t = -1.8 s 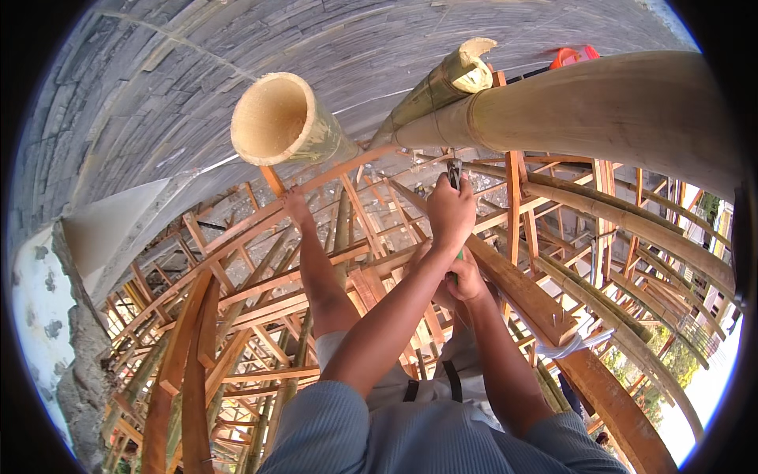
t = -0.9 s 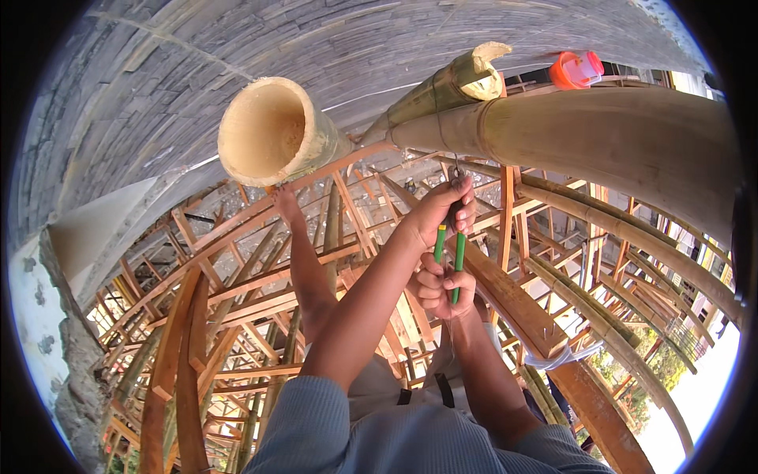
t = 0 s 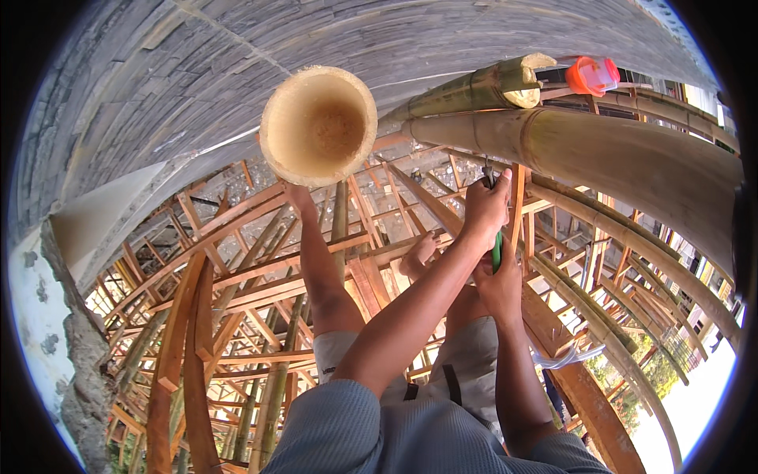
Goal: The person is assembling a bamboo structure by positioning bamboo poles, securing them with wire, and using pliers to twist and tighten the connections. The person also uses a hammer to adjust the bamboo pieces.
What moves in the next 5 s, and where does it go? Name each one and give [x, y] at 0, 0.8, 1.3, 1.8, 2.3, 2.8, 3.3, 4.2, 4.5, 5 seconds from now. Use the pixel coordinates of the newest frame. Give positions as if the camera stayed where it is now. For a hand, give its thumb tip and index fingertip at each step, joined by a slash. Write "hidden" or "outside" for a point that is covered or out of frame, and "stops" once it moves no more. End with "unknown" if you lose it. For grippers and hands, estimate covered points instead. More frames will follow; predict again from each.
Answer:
green-handled pliers: [495, 225] [476, 235] [458, 276] [571, 298] [607, 355] hidden hidden hidden hidden hidden
left hand: [509, 171]/[504, 195] [501, 188]/[497, 207] [473, 237]/[472, 248] [566, 322]/[543, 293] [550, 379]/[531, 372] [547, 427]/[522, 426] [524, 404]/[471, 402] [528, 429]/[464, 428] [502, 433]/[502, 406] unknown
right hand: [465, 262]/[472, 244] [472, 253]/[462, 267] [468, 284]/[460, 281] [567, 337]/[549, 336] [613, 389]/[597, 398] unknown

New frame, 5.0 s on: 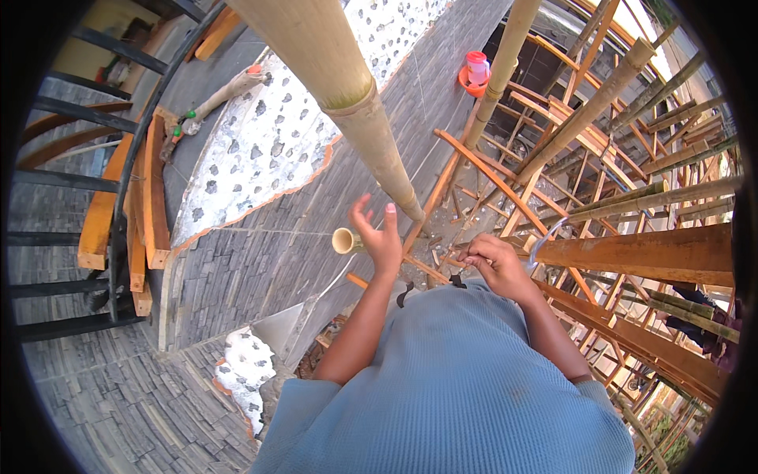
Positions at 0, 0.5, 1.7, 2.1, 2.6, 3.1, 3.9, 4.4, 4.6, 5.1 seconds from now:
short piece of thin wire: [464, 249] [543, 227] [554, 183] [522, 203] [496, 217] hidden hidden hidden hidden hidden
left hand: [399, 207]/[372, 197] [359, 112]/[334, 88] [444, 285]/[440, 289] [431, 322]/[431, 320] [447, 377]/[444, 374] [448, 385]/[446, 382] [456, 431]/[449, 431] [466, 431]/[459, 426] [465, 437]/[457, 431] [465, 430]/[458, 423]
right hand: [468, 260]/[466, 260] [534, 240]/[530, 240] [564, 181]/[556, 177] [530, 194]/[522, 194] [494, 222]/[492, 217] [541, 275]/[534, 273] [581, 380]/[578, 374] [584, 374]/[578, 365] [582, 372]/[574, 362] [584, 357]/[584, 356]

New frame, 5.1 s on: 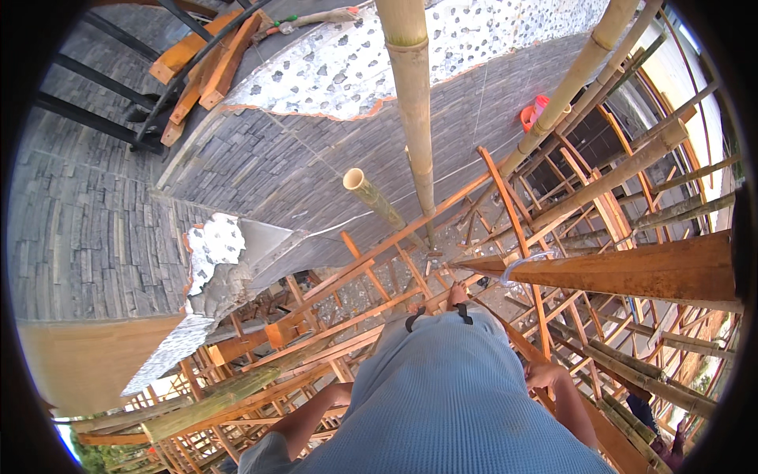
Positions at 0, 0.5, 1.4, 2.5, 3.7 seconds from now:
left hand: [370, 401]/[367, 394] [363, 343]/[359, 340] [370, 186]/[367, 173] [431, 89]/[400, 73] [421, 92]/[385, 70]
right hand: [514, 391]/[514, 391] [539, 323]/[539, 324] [594, 301]/[630, 250] [611, 304]/[632, 256] [609, 290]/[630, 248]

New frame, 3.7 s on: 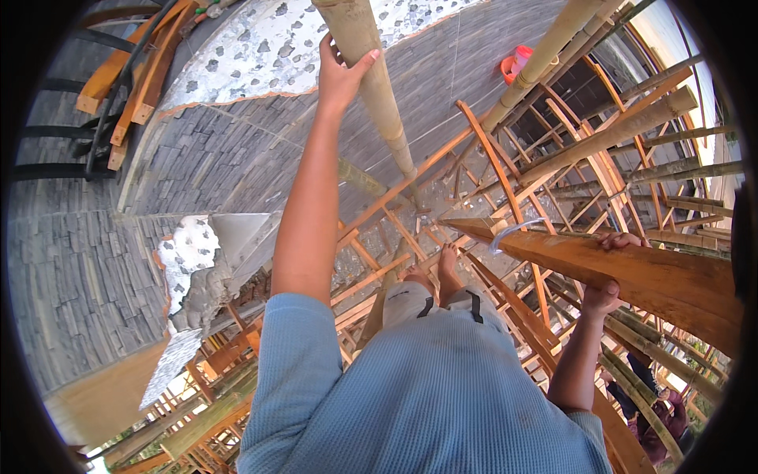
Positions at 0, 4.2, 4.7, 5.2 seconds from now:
left hand: [379, 54]/[335, 34] [331, 144]/[327, 147] stops

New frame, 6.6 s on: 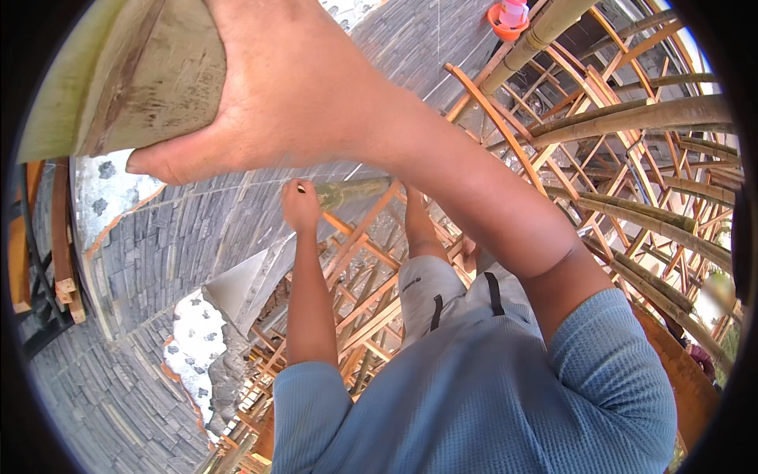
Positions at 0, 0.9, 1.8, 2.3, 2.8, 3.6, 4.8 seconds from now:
left hand: [305, 181]/[302, 183] [291, 203]/[288, 201] [293, 198]/[289, 196] [300, 187]/[296, 185] [315, 138]/[310, 134] [366, 117]/[362, 106] [384, 107]/[380, 113]
right hand: [149, 170]/[166, 31] [148, 240]/[147, 101] [144, 215]/[159, 86] [157, 196]/[187, 79] [178, 166]/[214, 29] [181, 148]/[213, 9] unknown

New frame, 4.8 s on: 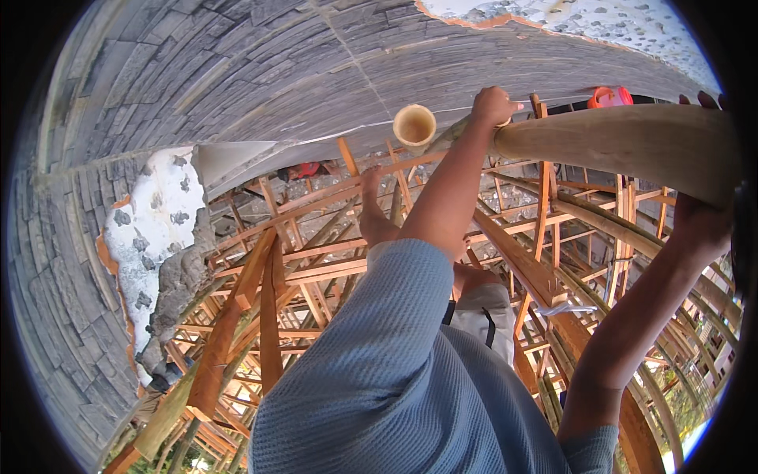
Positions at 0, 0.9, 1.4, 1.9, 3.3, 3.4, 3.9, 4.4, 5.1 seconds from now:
left hand: [518, 105]/[505, 105] [444, 139]/[450, 124] [356, 325]/[344, 316] [373, 345]/[369, 340] [375, 344]/[372, 344] [376, 344]/[372, 342] [377, 339]/[375, 333] [370, 331]/[369, 320] [368, 336]/[368, 328]

